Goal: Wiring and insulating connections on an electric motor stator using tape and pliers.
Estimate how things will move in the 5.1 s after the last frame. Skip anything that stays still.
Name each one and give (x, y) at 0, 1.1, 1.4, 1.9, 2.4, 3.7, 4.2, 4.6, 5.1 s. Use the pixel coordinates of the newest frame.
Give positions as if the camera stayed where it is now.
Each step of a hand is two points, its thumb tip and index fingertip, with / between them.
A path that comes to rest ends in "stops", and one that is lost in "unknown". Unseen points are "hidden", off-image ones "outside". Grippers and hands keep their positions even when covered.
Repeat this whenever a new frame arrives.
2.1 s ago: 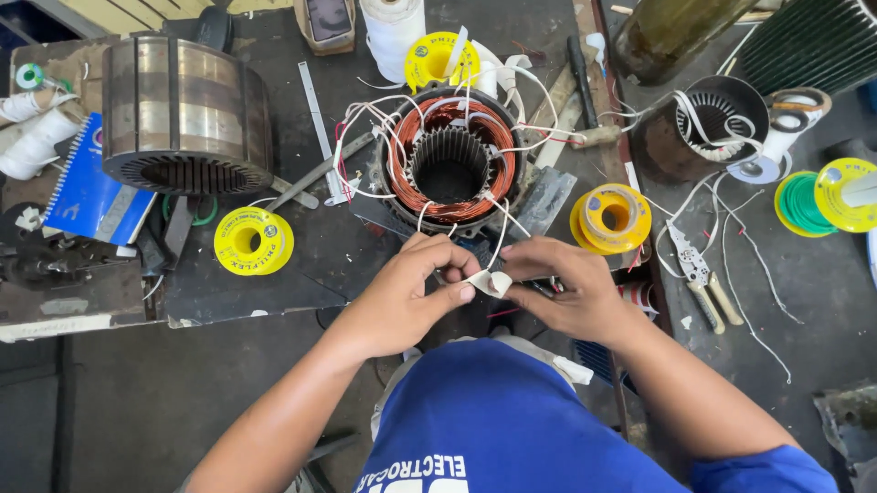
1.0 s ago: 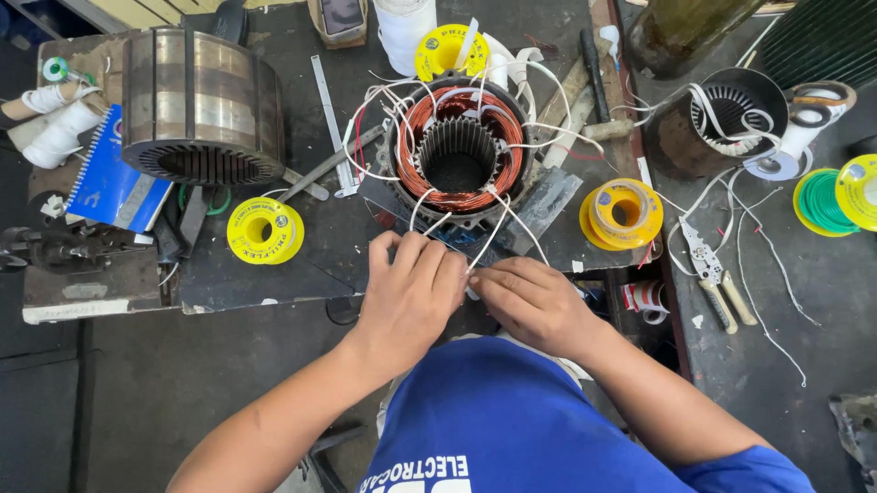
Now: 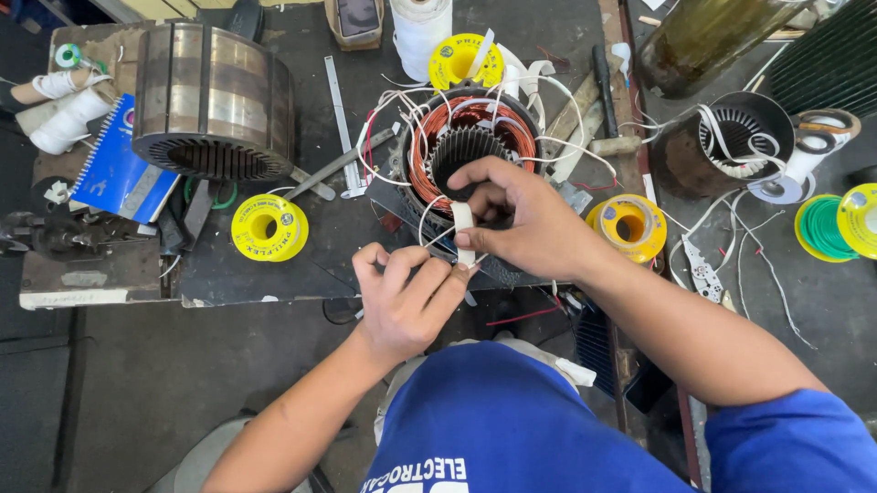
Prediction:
strip of white tape: (463, 231) (494, 288) (473, 278) (457, 256) (480, 279) (491, 292) (503, 288) (534, 332) (532, 260)
white sleeved lead wire loop: (469, 266) (480, 272) (469, 259) (453, 258) (467, 269) (492, 280) (503, 277) (491, 267) (478, 239)
left hand: (458, 260)/(461, 278) (480, 276)/(478, 266) (456, 261)/(458, 260) (458, 259)/(456, 280) (465, 281)/(462, 262) (487, 290)/(487, 290) (502, 282)/(492, 289) (491, 272)/(481, 274) (469, 240)/(467, 246)
right hand: (457, 242)/(451, 187) (494, 284)/(489, 271) (503, 289)/(489, 275) (454, 243)/(436, 215) (493, 288)/(481, 242) (494, 291)/(491, 277) (504, 287)/(500, 288) (502, 308)/(500, 308) (535, 254)/(534, 251)

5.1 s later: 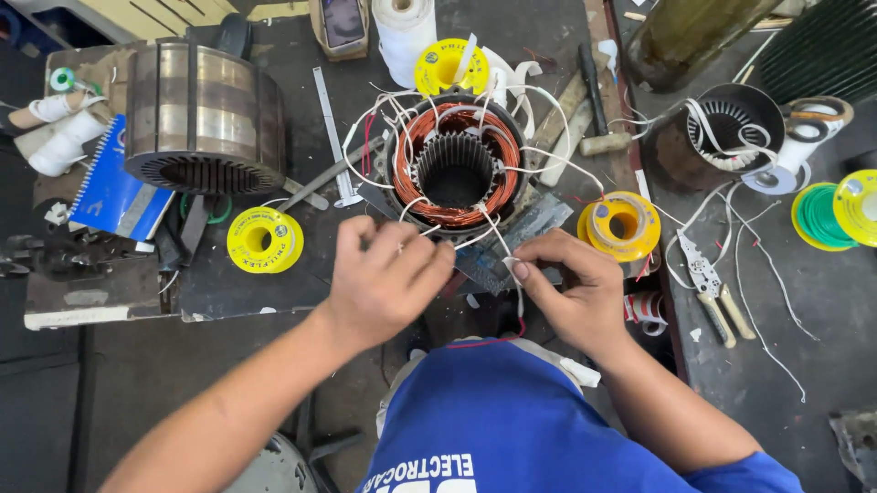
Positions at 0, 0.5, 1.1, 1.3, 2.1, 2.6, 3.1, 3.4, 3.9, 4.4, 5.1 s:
strip of white tape: (513, 266) (493, 302) (445, 305) (443, 303) (446, 305) (439, 291) (430, 272) (424, 259) (420, 259) (419, 254) (443, 303)
white sleeved lead wire loop: (456, 248) (461, 284) (444, 294) (441, 295) (451, 294) (449, 290) (436, 269) (437, 271) (425, 265) (424, 251) (446, 288)
left hand: (447, 249)/(446, 255) (455, 289)/(455, 282) (426, 306)/(432, 286) (426, 304)/(428, 288) (440, 302)/(438, 299) (437, 296)/(425, 298) (411, 264)/(410, 284) (417, 266)/(424, 285) (432, 269)/(399, 243) (423, 258)/(420, 265) (437, 292)/(441, 293)
right hand: (516, 260)/(515, 257) (497, 295)/(491, 286) (450, 302)/(464, 255) (444, 300)/(460, 255) (451, 314)/(465, 269) (447, 303)/(460, 259) (465, 310)/(470, 246) (430, 246)/(415, 213) (419, 250)/(412, 207) (422, 237)/(429, 205) (443, 317)/(447, 310)

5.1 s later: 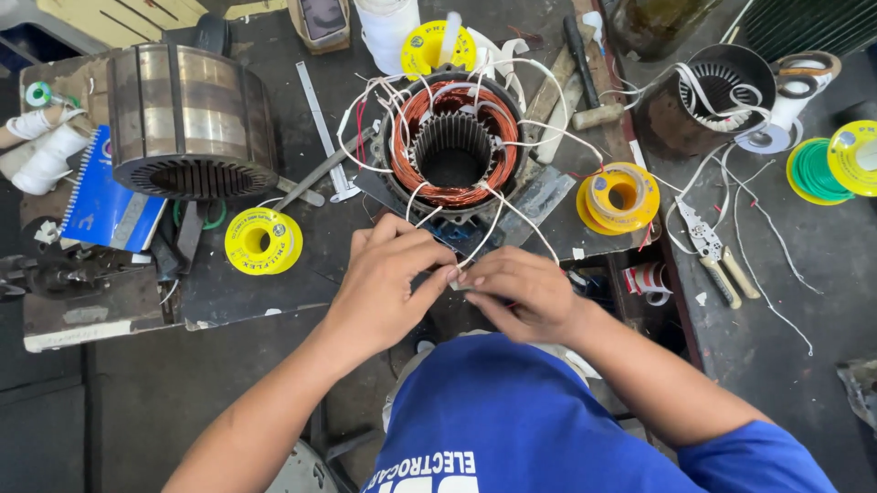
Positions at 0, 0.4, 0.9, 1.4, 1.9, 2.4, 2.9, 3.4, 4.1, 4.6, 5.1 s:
strip of white tape: (459, 281) (468, 282) (478, 339) (481, 339) (485, 340) (488, 340) (467, 355) (503, 265) hidden hidden hidden
white sleeved lead wire loop: (458, 268) (466, 272) (477, 270) (459, 260) (452, 260) (443, 275) (443, 275) (443, 275) (443, 275) (437, 266) (450, 259)
left hand: (451, 271)/(455, 272) (460, 277)/(462, 276) (476, 277)/(473, 281) (453, 266)/(451, 267) (450, 270)/(454, 265) (488, 341)/(485, 332) (459, 354)/(456, 359) (464, 324)/(465, 312) (427, 262)/(425, 256) (428, 264)/(423, 261) (437, 256)/(439, 261)
right hand: (461, 294)/(466, 285) (473, 280)/(467, 277) (459, 321)/(461, 330) (470, 255)/(465, 225) (465, 263)/(461, 238) (491, 346)/(486, 340) (467, 355)/(467, 357) (507, 264)/(515, 262) (495, 294)/(491, 274) (442, 268)/(448, 265) (454, 257)/(459, 254)

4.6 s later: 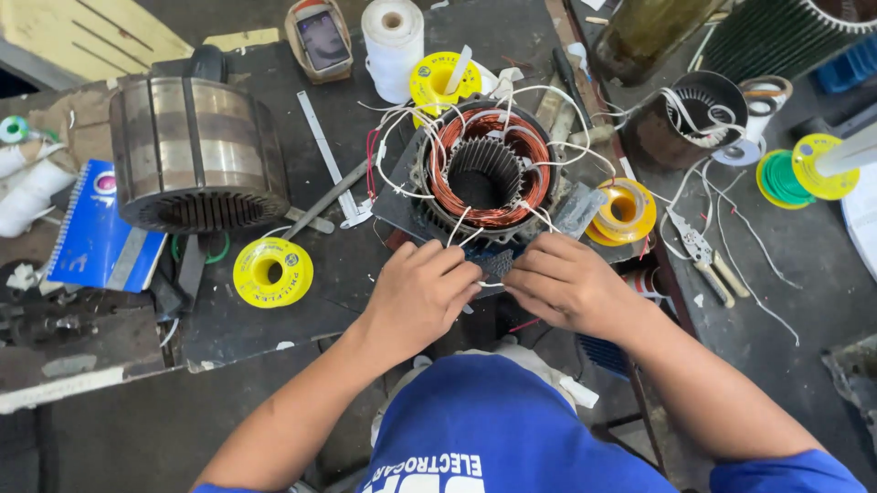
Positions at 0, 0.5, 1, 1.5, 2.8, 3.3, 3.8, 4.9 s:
white sleeved lead wire loop: (489, 285) (502, 277) (496, 280) (472, 280) (479, 273) (451, 270) stops
left hand: (479, 283)/(472, 281) (489, 275)/(490, 280) (501, 286)/(492, 263) (469, 275)/(464, 282) (466, 271)/(457, 279) (479, 296)/(470, 275) (457, 263)/(457, 239) (445, 321)/(434, 270)
right hand: (503, 286)/(507, 282) (513, 275)/(518, 272) (512, 279)/(512, 274) (481, 283)/(491, 281) (491, 274)/(497, 271) (522, 271)/(506, 251) (590, 212)/(581, 205) (544, 282)/(550, 271)

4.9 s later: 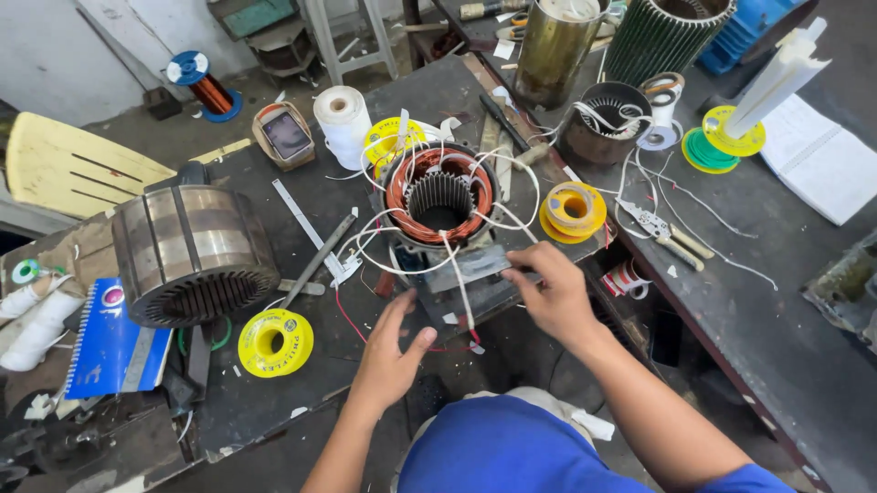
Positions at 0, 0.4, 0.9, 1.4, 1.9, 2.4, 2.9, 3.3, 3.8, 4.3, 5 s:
roll of masking tape: (573, 204) (573, 204) (573, 204) (570, 205) (608, 287) (581, 265) (605, 269) (627, 276) (644, 282) (649, 282) (661, 273)
left hand: (430, 329)/(413, 289) (526, 350)/(508, 295) (430, 374)/(425, 359) (486, 376)/(487, 374) (604, 334)/(591, 285) (602, 305)/(598, 295) (631, 306)/(624, 297) (661, 309)/(655, 304) (686, 311)/(679, 309) (691, 312)/(686, 311) (709, 303)/(706, 304)
right hand: (506, 271)/(509, 260) (557, 216)/(557, 205) (642, 276)/(639, 270) (598, 231)/(583, 207) (639, 289)/(613, 289) (610, 288)/(612, 275) (639, 289)/(641, 282) (664, 295)/(666, 286) (680, 299)/(682, 292) (683, 298)/(687, 288) (696, 291)/(697, 286)

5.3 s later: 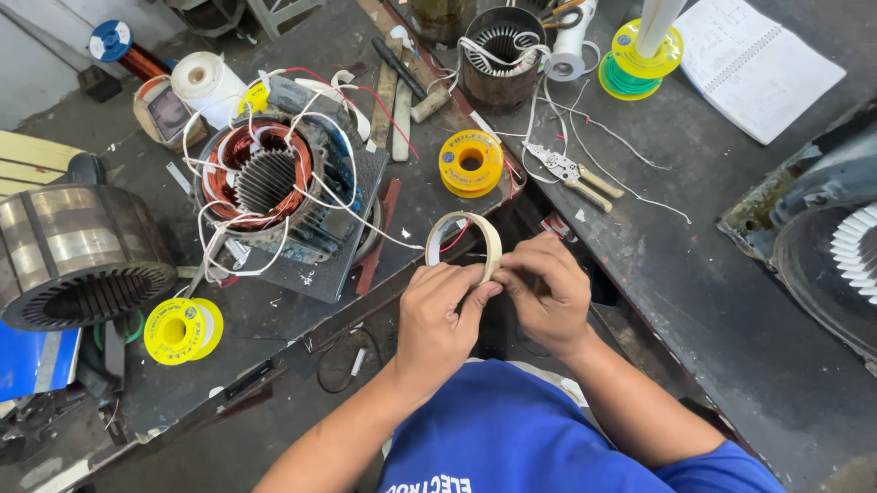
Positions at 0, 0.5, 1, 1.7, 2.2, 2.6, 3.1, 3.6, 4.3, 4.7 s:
roll of masking tape: (463, 248) (461, 254) (455, 259) (451, 257) (454, 249) (461, 243) (455, 246) (441, 252) (443, 265) (454, 259)
left hand: (498, 279)/(494, 278) (501, 285)/(494, 280) (487, 290)/(482, 288) (485, 287)/(484, 285) (491, 281)/(492, 277) (493, 277)/(495, 274) (490, 278)/(489, 274) (477, 280)/(470, 278) (477, 289)/(468, 286) (468, 282)/(471, 288)
right hand: (494, 266)/(500, 259) (503, 260)/(503, 258) (526, 266)/(521, 249) (483, 272)/(482, 265) (488, 263)/(487, 260) (492, 259)/(490, 259) (495, 259)/(495, 259) (515, 260)/(515, 241) (475, 258)/(476, 266) (483, 232)/(492, 236)

